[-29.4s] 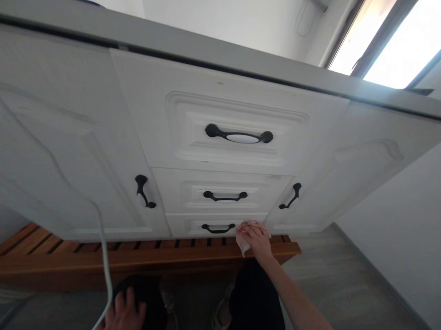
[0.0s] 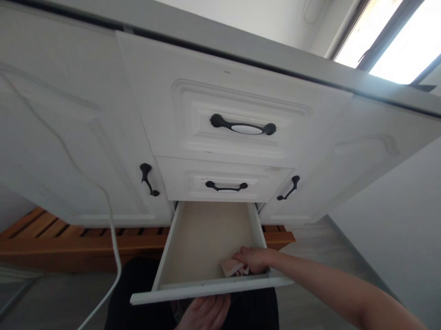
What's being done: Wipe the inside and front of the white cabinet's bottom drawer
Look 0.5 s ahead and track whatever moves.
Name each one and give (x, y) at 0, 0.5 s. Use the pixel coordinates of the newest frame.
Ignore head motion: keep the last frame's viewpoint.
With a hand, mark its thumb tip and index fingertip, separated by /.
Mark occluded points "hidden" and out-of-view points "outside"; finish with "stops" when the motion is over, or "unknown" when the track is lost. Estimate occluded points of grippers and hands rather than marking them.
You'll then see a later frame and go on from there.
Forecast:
pink cleaning cloth: (234, 266) (194, 256)
right hand: (250, 277)/(232, 261) (190, 269)/(186, 256)

